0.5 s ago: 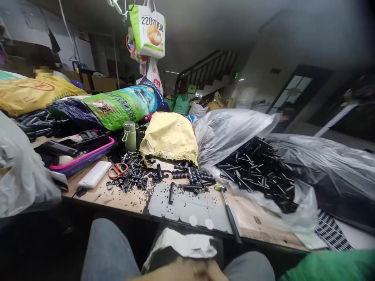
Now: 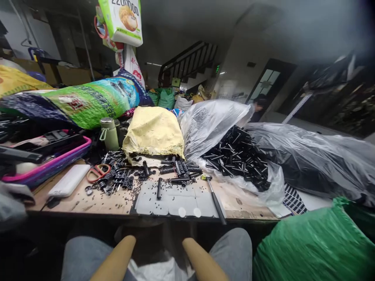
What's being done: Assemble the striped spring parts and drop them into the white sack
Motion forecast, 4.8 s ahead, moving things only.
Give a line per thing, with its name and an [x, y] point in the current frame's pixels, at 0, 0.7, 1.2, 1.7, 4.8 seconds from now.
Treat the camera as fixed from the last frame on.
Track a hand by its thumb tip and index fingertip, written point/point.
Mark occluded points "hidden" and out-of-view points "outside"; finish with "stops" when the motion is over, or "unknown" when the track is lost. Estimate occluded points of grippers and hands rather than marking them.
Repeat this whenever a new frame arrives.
black plastic tube: [159, 189] [159, 189] [161, 183] [167, 185] [150, 151]

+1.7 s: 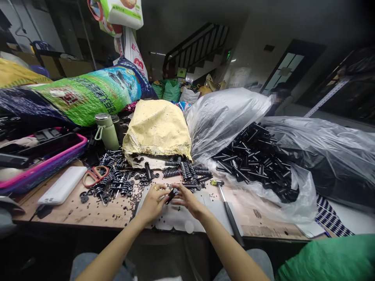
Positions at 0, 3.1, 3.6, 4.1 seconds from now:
black plastic tube: [171, 196] [145, 163] stops

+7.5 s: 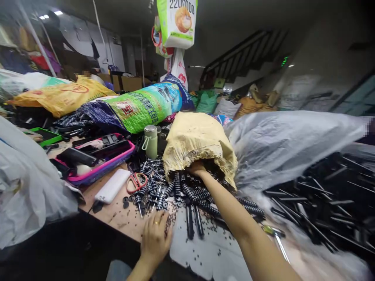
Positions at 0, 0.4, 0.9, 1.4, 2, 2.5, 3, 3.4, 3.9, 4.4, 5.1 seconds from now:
small hammer with yellow head: [282, 250] [282, 250] [282, 250] [282, 250] [282, 250] [282, 250] [282, 250] [282, 250] [282, 250] [282, 250] outside
black plastic tube: hidden hidden hidden [290, 215] [234, 267] [232, 272] [235, 259] [253, 275] [235, 278] [231, 272] [234, 263]
striped spring part: hidden hidden [181, 204] [196, 239] [207, 251] [211, 253] [217, 249] [222, 251] [222, 273] [219, 269] [225, 260]
left hand: [168, 226]/[169, 213] [171, 218]/[171, 206] [180, 193]/[178, 183] [219, 231]/[210, 225] [233, 246]/[224, 246] [227, 238]/[226, 233] [238, 267]/[235, 257] [241, 268]/[237, 245] [240, 253]/[237, 244] [237, 252]/[238, 248] [223, 264]/[233, 256]
right hand: [186, 170]/[189, 165] [211, 204]/[210, 191] [280, 272]/[275, 259] [301, 219]/[290, 215] outside/[229, 229] outside/[236, 236] outside/[240, 239] [258, 279]/[248, 249] outside/[237, 246] outside/[234, 242] outside

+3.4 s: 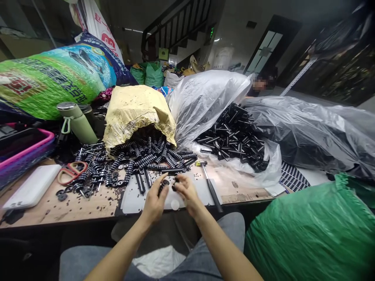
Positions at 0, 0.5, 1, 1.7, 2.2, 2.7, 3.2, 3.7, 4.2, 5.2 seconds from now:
small hammer with yellow head: [210, 184] [210, 184] [210, 184] [213, 181] [191, 193] [177, 201] [178, 194] [223, 188] stops
black plastic tube: [148, 179] [148, 179] [148, 179] [148, 179] [148, 179] [148, 179] [148, 179] [148, 179] [154, 204] [171, 197]
black plastic tube: [176, 187] [166, 194] [167, 194] [173, 189] [173, 187] [161, 193] hidden hidden hidden hidden
striped spring part: [162, 186] [163, 198] [164, 198] [170, 192] [172, 190] [159, 195] hidden hidden hidden hidden
left hand: [168, 187]/[168, 176] [168, 179]/[171, 177] [169, 180]/[173, 179] [165, 194]/[173, 186] [174, 197]/[174, 185] [181, 206]/[178, 185] [177, 191]/[177, 181] [176, 236]/[183, 227] [151, 200]/[153, 198] [125, 177]/[122, 177]
right hand: [175, 186]/[176, 175] [160, 224]/[166, 176] [165, 212]/[168, 176] [213, 185]/[214, 190] [197, 201]/[196, 208] [182, 210]/[183, 218] [185, 201]/[185, 206] [175, 186]/[172, 181] [153, 228]/[155, 216] [167, 208]/[171, 183]

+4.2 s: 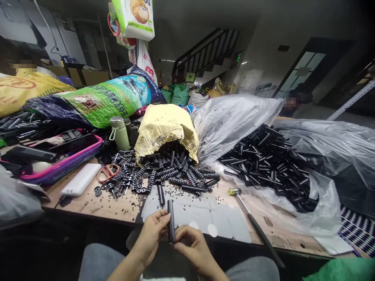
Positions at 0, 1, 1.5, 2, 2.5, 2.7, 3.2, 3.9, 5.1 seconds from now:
small hammer with yellow head: [253, 222] [253, 222] [253, 222] [253, 222] [253, 222] [253, 222] [253, 222] [217, 211] [185, 201]
black plastic tube: [171, 221] [188, 217] [151, 210] [188, 210] [179, 211] [180, 212] [187, 208] [187, 208] hidden
striped spring part: hidden hidden [141, 183] [163, 194] [175, 212] [177, 213] [184, 211] [186, 209] hidden
left hand: [172, 214]/[173, 214] [148, 186]/[145, 185] [138, 185]/[139, 183] [163, 184]/[168, 181] [181, 189]/[184, 196] [183, 191]/[185, 198] [187, 209]/[190, 197] [180, 207]/[189, 201] [197, 223]/[196, 199]
right hand: [172, 247]/[174, 234] [185, 229]/[191, 201] [147, 230]/[149, 199] [180, 230]/[191, 190] [174, 241]/[184, 190] [175, 238]/[184, 191] [182, 220]/[189, 194] [220, 218]/[219, 228] [189, 202]/[190, 203]

